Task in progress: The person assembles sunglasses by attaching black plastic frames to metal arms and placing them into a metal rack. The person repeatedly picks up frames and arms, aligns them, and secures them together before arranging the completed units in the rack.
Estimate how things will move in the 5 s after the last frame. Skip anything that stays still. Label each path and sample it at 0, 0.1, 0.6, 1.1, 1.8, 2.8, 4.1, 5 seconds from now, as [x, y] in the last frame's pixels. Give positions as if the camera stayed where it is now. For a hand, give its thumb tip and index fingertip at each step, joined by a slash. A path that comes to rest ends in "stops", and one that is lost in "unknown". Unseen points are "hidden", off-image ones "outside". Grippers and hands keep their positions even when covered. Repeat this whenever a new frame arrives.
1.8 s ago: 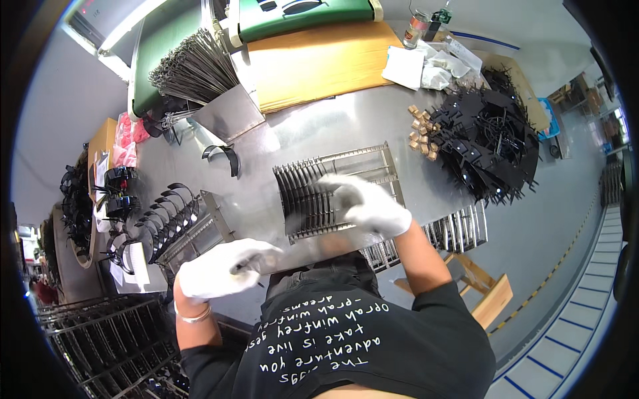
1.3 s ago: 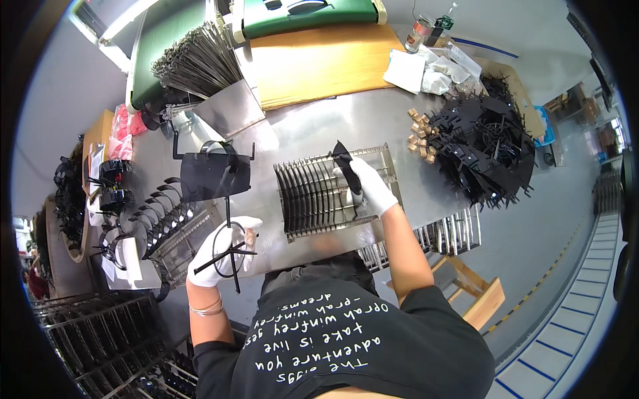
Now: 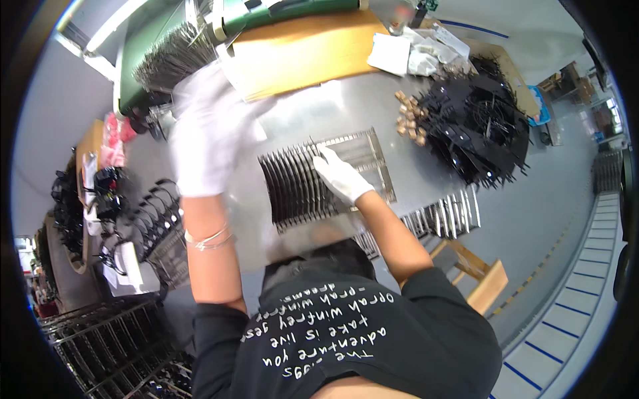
black ring sprue with lenses: [481, 122] [481, 122] [491, 111] [480, 122] [198, 204] [255, 196] [254, 220] [312, 196]
dark curved lens: [323, 175] [330, 187] hidden hidden hidden hidden hidden hidden
dark curved lens: hidden hidden hidden hidden [338, 159] [323, 171] hidden hidden
dark curved lens: hidden hidden hidden hidden hidden [165, 197] [331, 165] hidden
dark curved lens: hidden hidden hidden hidden hidden [251, 111] [224, 147] [356, 155]
left hand: [195, 104]/[214, 94] [335, 136]/[337, 106] [298, 177]/[317, 181] [394, 128]/[365, 65] [175, 206]/[164, 165] [214, 196]/[224, 155] [211, 200]/[264, 192] [286, 195]/[293, 186]
right hand: [316, 158]/[322, 144] [320, 162]/[323, 153] [492, 111]/[494, 113] [406, 121]/[401, 91] [337, 144]/[322, 153] [344, 196]/[322, 163] [332, 154]/[334, 146] [354, 145]/[341, 156]

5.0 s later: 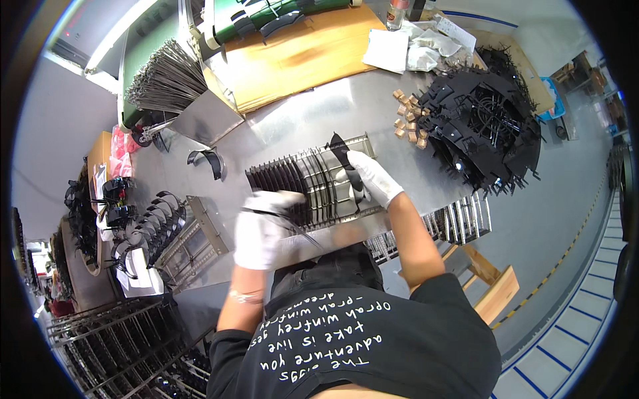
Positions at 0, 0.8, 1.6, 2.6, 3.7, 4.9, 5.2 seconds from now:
black ring sprue with lenses: [268, 10] [268, 10] outside [179, 185] [270, 213] [230, 261] [223, 240]
dark curved lens: [346, 164] [328, 174] [328, 174] hidden hidden hidden hidden
dark curved lens: hidden hidden outside [384, 160] hidden hidden hidden
dark curved lens: hidden hidden hidden hidden [179, 203] [384, 156] [343, 169]
dark curved lens: hidden hidden hidden hidden [271, 116] [191, 217] [194, 170]
left hand: [271, 208]/[279, 199] [292, 194]/[321, 193] [186, 259]/[202, 243] [179, 202]/[167, 147] [245, 196]/[268, 166] [244, 259]/[264, 225] [188, 209]/[246, 205]
right hand: [346, 152]/[336, 163] [331, 108]/[331, 107] outside [393, 145]/[370, 153] [334, 220]/[310, 174] [376, 173]/[351, 163] [337, 163]/[344, 146]

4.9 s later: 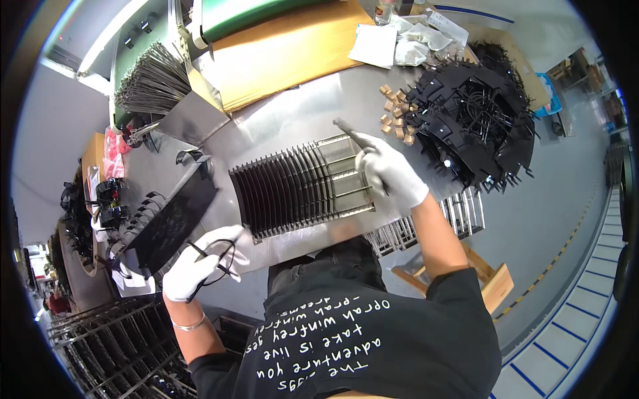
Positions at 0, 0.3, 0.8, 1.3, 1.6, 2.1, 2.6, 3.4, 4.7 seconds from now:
black ring sprue with lenses: [212, 261] [208, 241] [274, 278] [125, 202] hidden hidden hidden hidden hidden
black ring sprue with lenses: [480, 113] [480, 113] [480, 113] [480, 113] [480, 113] [477, 105] [302, 119] [135, 177] [210, 213]
dark curved lens: [363, 155] [327, 168] hidden hidden hidden hidden hidden hidden hidden
dark curved lens: [172, 219] [176, 173] [312, 215] [337, 155] [340, 169] hidden hidden hidden hidden
left hand: [222, 260]/[243, 226] [172, 211]/[227, 207] [298, 268]/[288, 276] [118, 200]/[128, 208] [266, 129]/[287, 112] [286, 166]/[309, 167] [304, 131]/[267, 64] [151, 186]/[110, 152] [174, 201]/[210, 159]
right hand: [355, 173]/[330, 163] [319, 162]/[328, 145] [337, 238]/[302, 197] [335, 148]/[333, 147] [333, 174]/[338, 155] [484, 93]/[492, 97] [406, 116]/[427, 83] [388, 151]/[366, 153] [341, 154]/[343, 140]

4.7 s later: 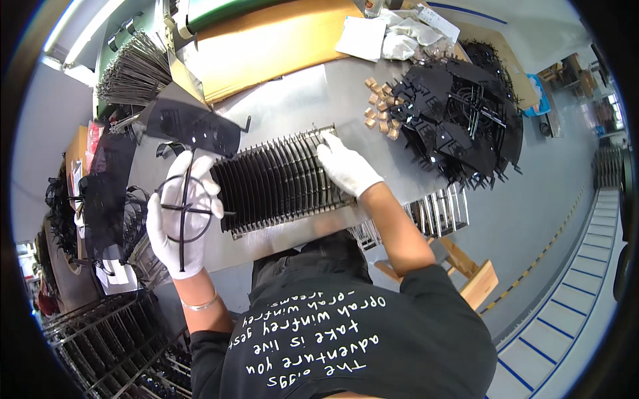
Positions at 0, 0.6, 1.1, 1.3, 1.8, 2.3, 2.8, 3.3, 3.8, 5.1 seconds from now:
metal slotted rack: [285, 181] [285, 181] [285, 181] [285, 181] [285, 181] [285, 181] [285, 181] [297, 174] [271, 200] [280, 196]
black ring sprue with lenses: [184, 208] [220, 231] [225, 218] [251, 247] hidden hidden hidden hidden hidden hidden
dark curved lens: [108, 195] [381, 152] [341, 165] hidden hidden hidden hidden hidden hidden hidden
dark curved lens: [193, 127] [178, 180] [196, 122] [301, 162] [351, 156] [338, 163] [338, 163] [338, 163] hidden hidden
thin metal rod: hidden hidden hidden hidden hidden hidden [126, 125] [125, 128] [148, 302] [223, 236]
left hand: [150, 196]/[188, 151] [224, 218]/[248, 188] [219, 192]/[251, 199] [258, 241]/[280, 233] [253, 18]/outside [110, 123]/[115, 120] [126, 121]/[126, 133] [114, 119]/[118, 122] [131, 313]/[131, 306] [212, 231]/[228, 233]
right hand: [323, 148]/[326, 133] [380, 146]/[361, 143] [330, 159]/[344, 133] [302, 210]/[303, 132] [356, 144]/[344, 153] [341, 146]/[345, 130] [356, 186]/[364, 158] [364, 195]/[364, 190] [330, 219]/[331, 206] [241, 209]/[230, 185]

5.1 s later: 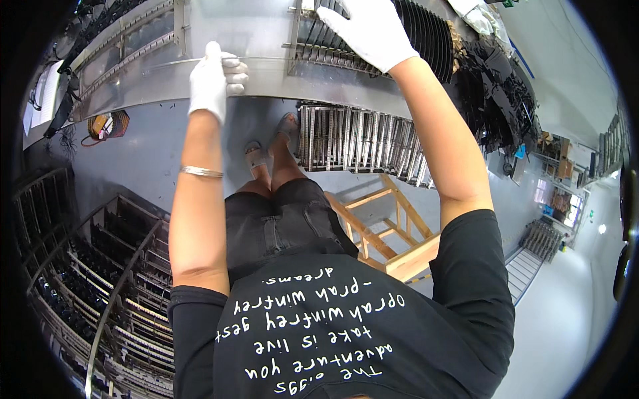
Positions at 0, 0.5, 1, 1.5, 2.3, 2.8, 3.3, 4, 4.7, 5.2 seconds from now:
metal slotted rack: [364, 35] [363, 42] [366, 53] [372, 59] [371, 40] [370, 31] [387, 49] [383, 32] [392, 51] [381, 63]
thin metal rod: [225, 59] [245, 56] [260, 57] [272, 57] hidden hidden hidden hidden hidden hidden
thin metal rod: hidden hidden hidden hidden hidden hidden hidden outside [324, 8] [295, 3]
left hand: [216, 45]/[233, 60] [223, 35]/[239, 51] [234, 44]/[243, 58] [240, 37]/[249, 52] [291, 76]/[271, 69] unknown
right hand: [323, 13]/outside [318, 11]/outside [372, 24]/outside [412, 30]/[414, 5] [408, 109]/[427, 88] [418, 109]/[416, 105] [457, 107]/[459, 113] outside/[361, 7] [400, 21]/[401, 29] [409, 23]/[405, 38]

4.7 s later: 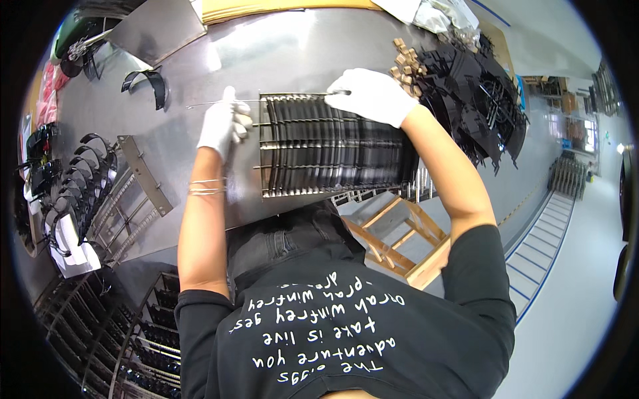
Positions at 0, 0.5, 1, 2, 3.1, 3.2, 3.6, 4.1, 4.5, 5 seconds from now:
metal slotted rack: [334, 146] [333, 150] [313, 149] [279, 148] [333, 129] [336, 126] [355, 80] hidden [576, 110] [578, 161]
thin metal rod: [262, 99] [234, 103] [276, 94] hidden hidden hidden hidden hidden hidden hidden
small copper clip: hidden hidden hidden [384, 54] hidden hidden hidden hidden hidden [589, 101]
left hand: [214, 88]/[230, 107] [190, 95]/[205, 106] [216, 72]/[228, 67] [213, 119]/[216, 113] [258, 183]/[257, 199] [266, 189]/[264, 204] [251, 186]/[252, 227] [231, 121]/[295, 163] unknown
right hand: [333, 101]/[341, 95] [343, 98]/[350, 99] [339, 85]/[342, 93] [375, 66]/[377, 67] [348, 142]/[355, 129] [340, 134]/[347, 124] [353, 96]/[370, 86] [416, 94]/[504, 44] [600, 170]/[591, 184] [597, 212]/[592, 222]

